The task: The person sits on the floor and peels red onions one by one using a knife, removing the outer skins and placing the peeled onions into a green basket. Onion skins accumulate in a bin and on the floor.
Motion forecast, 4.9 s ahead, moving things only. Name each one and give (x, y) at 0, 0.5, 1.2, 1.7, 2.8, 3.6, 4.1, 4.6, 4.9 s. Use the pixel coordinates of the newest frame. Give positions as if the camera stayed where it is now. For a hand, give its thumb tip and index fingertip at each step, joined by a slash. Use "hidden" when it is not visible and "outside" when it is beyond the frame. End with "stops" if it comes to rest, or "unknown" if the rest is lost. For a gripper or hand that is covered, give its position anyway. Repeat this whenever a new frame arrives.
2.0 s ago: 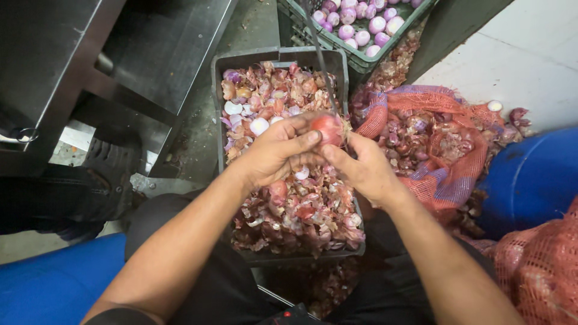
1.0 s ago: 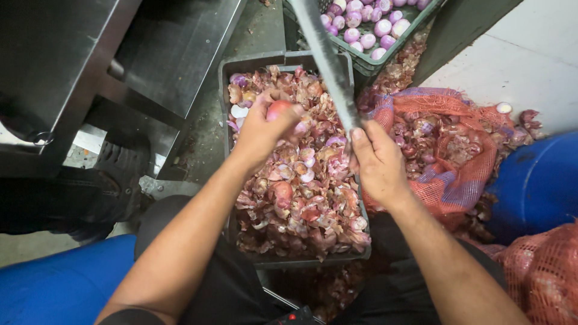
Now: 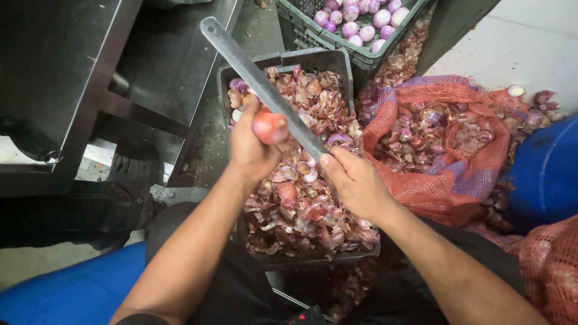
long knife: (275, 101) (283, 95) (318, 93) (259, 152) (268, 170) (272, 128) (263, 189) (265, 134) (263, 169)
red onion: (270, 126) (310, 148) (313, 134) (322, 139) (308, 138) (323, 150) (312, 136) (320, 154) (317, 145)
left hand: (256, 96)/(283, 104) (301, 118)/(316, 124) (299, 112)/(319, 112) (308, 120)/(323, 122) (291, 109)/(315, 126) (310, 128)/(323, 136) (297, 112)/(313, 130) (316, 133)/(322, 135) (306, 122)/(319, 135)
right hand: (323, 158)/(325, 175) (323, 156)/(316, 166) (321, 163)/(359, 150) (315, 167)/(347, 161) (316, 178)/(345, 171) (322, 172)/(351, 156) (316, 189)/(333, 166) (318, 173)/(352, 156) (316, 176)/(342, 165)

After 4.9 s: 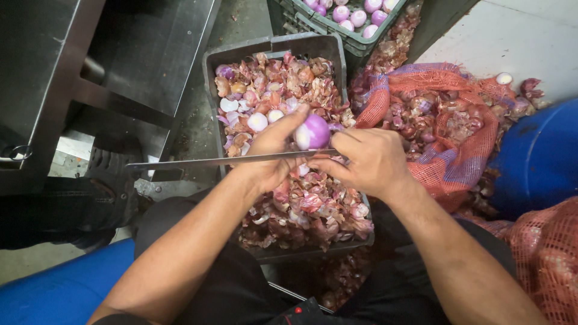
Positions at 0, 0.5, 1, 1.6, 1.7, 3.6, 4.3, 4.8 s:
long knife: (257, 158) (256, 162) (269, 121) (261, 174) (255, 178) (422, 29) (396, 68) (342, 52)
red onion: (312, 133) (309, 125) (319, 137) (306, 121) (304, 111) hidden hidden hidden
left hand: (301, 109)/(314, 122) (298, 104)/(310, 115) (312, 116)/(319, 119) (289, 100)/(298, 108) (282, 92)/(297, 106) (390, 107)/(383, 115) (357, 207)/(356, 187) (386, 192)/(380, 174)
right hand: (312, 165)/(339, 153) (315, 171)/(338, 157) (323, 149)/(354, 143) (320, 177)/(343, 168) (324, 183)/(338, 175) (407, 72)/(408, 75) (395, 101)/(401, 105) (352, 109)/(362, 107)

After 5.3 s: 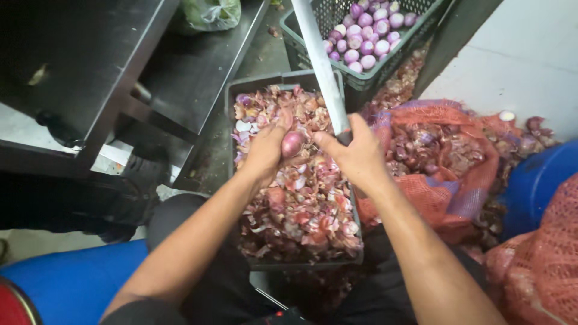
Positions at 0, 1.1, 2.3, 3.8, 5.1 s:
long knife: (327, 81) (352, 97) (305, 98) (273, 104) (276, 112)
red onion: (291, 144) (305, 120) (302, 131) (304, 136) (308, 139)
left hand: (282, 120)/(292, 127) (307, 135)/(305, 105) (305, 135)/(315, 116) (310, 136)/(307, 130) (295, 128)/(311, 118)
right hand: (317, 136)/(338, 134) (331, 138)/(338, 133) (325, 136)/(332, 146) (307, 151)/(320, 151) (321, 140)/(348, 140)

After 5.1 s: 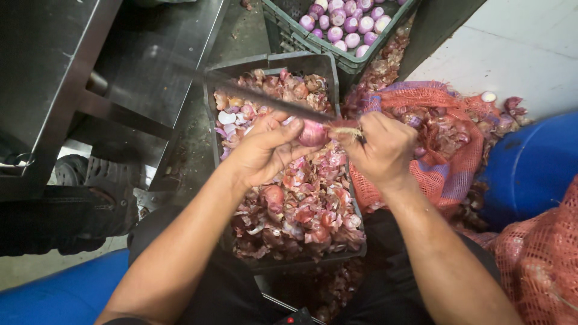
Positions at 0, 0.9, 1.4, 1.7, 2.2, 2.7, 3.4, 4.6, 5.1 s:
long knife: (275, 103) (264, 124) (338, 86) (367, 91) (355, 112) (307, 108) (292, 96) (314, 95) (279, 89)
red onion: (312, 132) (267, 100) (299, 136) (293, 135) (279, 115) (293, 128) (285, 119) (282, 100) (314, 135)
left hand: (299, 121)/(313, 107) (275, 107)/(263, 84) (304, 128)/(308, 123) (262, 96)/(305, 120) (250, 86)/(288, 104) (277, 95)/(301, 103) (274, 84)/(296, 90) (265, 89)/(283, 88) (297, 114)/(317, 122)
right hand: (329, 134)/(356, 131) (304, 168)/(327, 153) (310, 150)/(327, 130) (324, 138)/(339, 132) (331, 144)/(340, 135) (327, 137)/(329, 149) (327, 144)/(330, 150) (316, 149)/(331, 148) (306, 158)/(345, 142)

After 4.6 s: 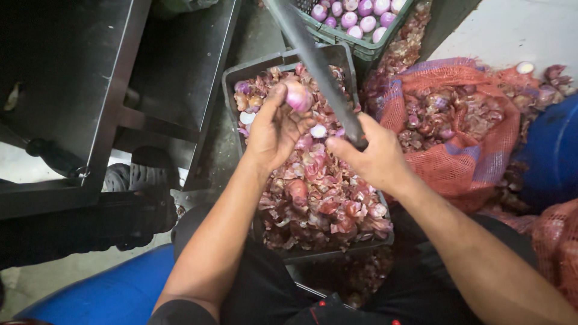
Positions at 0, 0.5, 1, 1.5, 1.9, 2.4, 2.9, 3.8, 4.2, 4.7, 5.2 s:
long knife: (327, 86) (292, 86) (287, 129) (330, 76) (347, 107) (306, 74) (306, 80) (293, 128) (283, 109) (272, 180) (303, 126)
red onion: (296, 96) (331, 126) (334, 120) (333, 107) (311, 108) (316, 108) (316, 114) (323, 134) (326, 136) (314, 126) (332, 144)
left hand: (278, 87)/(296, 83) (312, 107)/(332, 112) (315, 108)/(331, 111) (319, 101)/(322, 94) (310, 104)/(316, 100) (305, 110)/(312, 103) (322, 119)/(312, 101) (313, 108)/(326, 131) (319, 111)/(325, 129) (303, 100)/(318, 123) (319, 120)/(336, 132)
right hand: (333, 139)/(350, 137) (324, 149)/(362, 129) (330, 149)/(361, 146) (337, 137)/(343, 130) (347, 133)/(356, 117) (348, 127)/(348, 105) (348, 131)/(349, 110) (320, 155)/(354, 145) (325, 154)/(361, 146) (318, 173)/(342, 161) (333, 160)/(366, 152)

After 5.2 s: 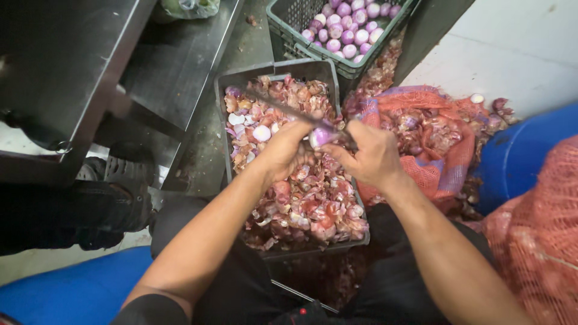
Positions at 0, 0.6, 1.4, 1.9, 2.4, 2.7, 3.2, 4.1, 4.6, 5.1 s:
long knife: (298, 115) (301, 125) (277, 185) (299, 120) (311, 131) (268, 153) (280, 150) (330, 87) (334, 91) (324, 92)
red onion: (322, 136) (322, 151) (318, 151) (323, 156) (314, 139) (308, 130) (313, 144) (304, 118) (317, 130) (315, 137)
left hand: (312, 113)/(326, 127) (309, 134)/(318, 142) (309, 128)/(318, 142) (320, 135)/(331, 142) (326, 122)/(336, 131) (297, 113)/(311, 117) (313, 122)/(317, 143) (292, 116)/(304, 106) (308, 134)/(320, 115) (307, 140)/(320, 118)
right hand: (322, 148)/(352, 143) (328, 185)/(359, 169) (320, 192)/(338, 186) (326, 168)/(346, 157) (337, 154)/(347, 152) (331, 164)/(333, 159) (324, 161)/(344, 160) (337, 138)/(336, 147) stops

